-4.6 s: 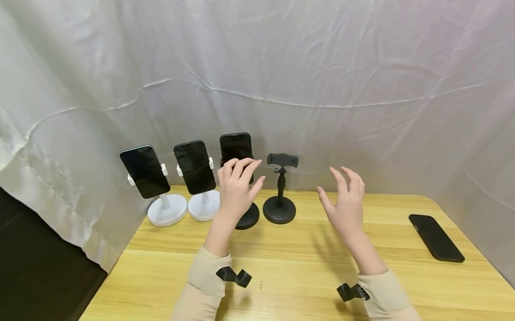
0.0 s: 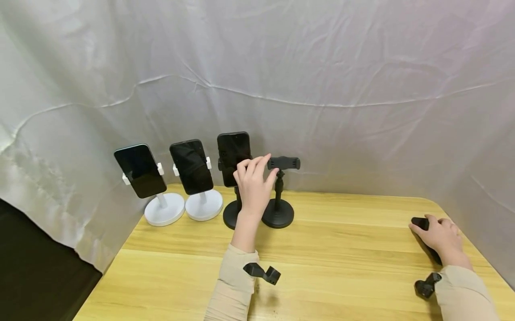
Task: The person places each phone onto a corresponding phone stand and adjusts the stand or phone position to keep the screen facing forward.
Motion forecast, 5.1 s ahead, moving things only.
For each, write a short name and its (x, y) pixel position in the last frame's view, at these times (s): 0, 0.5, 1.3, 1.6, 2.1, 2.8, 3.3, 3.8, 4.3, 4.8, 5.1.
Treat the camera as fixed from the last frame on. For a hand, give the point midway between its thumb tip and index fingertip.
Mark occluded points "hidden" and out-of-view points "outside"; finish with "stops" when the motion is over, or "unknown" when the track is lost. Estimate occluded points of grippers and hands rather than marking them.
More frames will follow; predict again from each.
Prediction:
right hand: (420, 217) (421, 217) (421, 216) (419, 216) (420, 217) (422, 216) (427, 212) (431, 208) stops

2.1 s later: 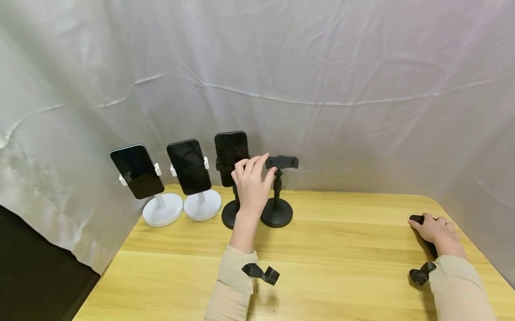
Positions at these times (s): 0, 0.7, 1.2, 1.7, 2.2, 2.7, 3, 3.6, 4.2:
black smartphone: (433, 239) (433, 239) (434, 236) (435, 234) (434, 234) (437, 235) (437, 234) (439, 228) (438, 220)
right hand: (419, 215) (421, 214) (426, 210) (430, 206) (432, 207) (434, 207) (433, 206) (436, 201) (436, 193)

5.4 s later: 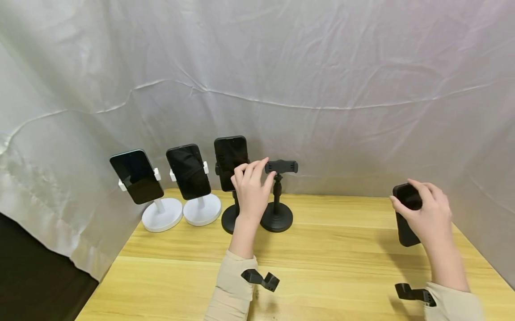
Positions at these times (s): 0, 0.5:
black smartphone: (410, 215) (396, 214)
right hand: (402, 190) (387, 192)

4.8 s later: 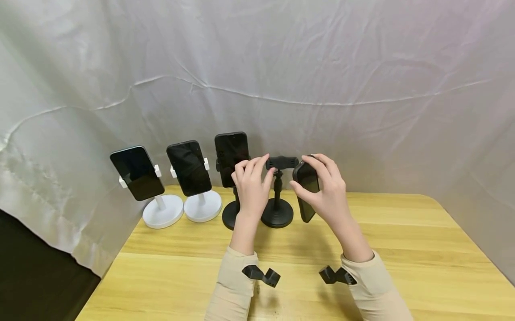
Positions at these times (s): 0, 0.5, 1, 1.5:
black smartphone: (307, 190) (300, 184) (295, 178) (289, 173)
right hand: (299, 171) (294, 163) (290, 157) (284, 152)

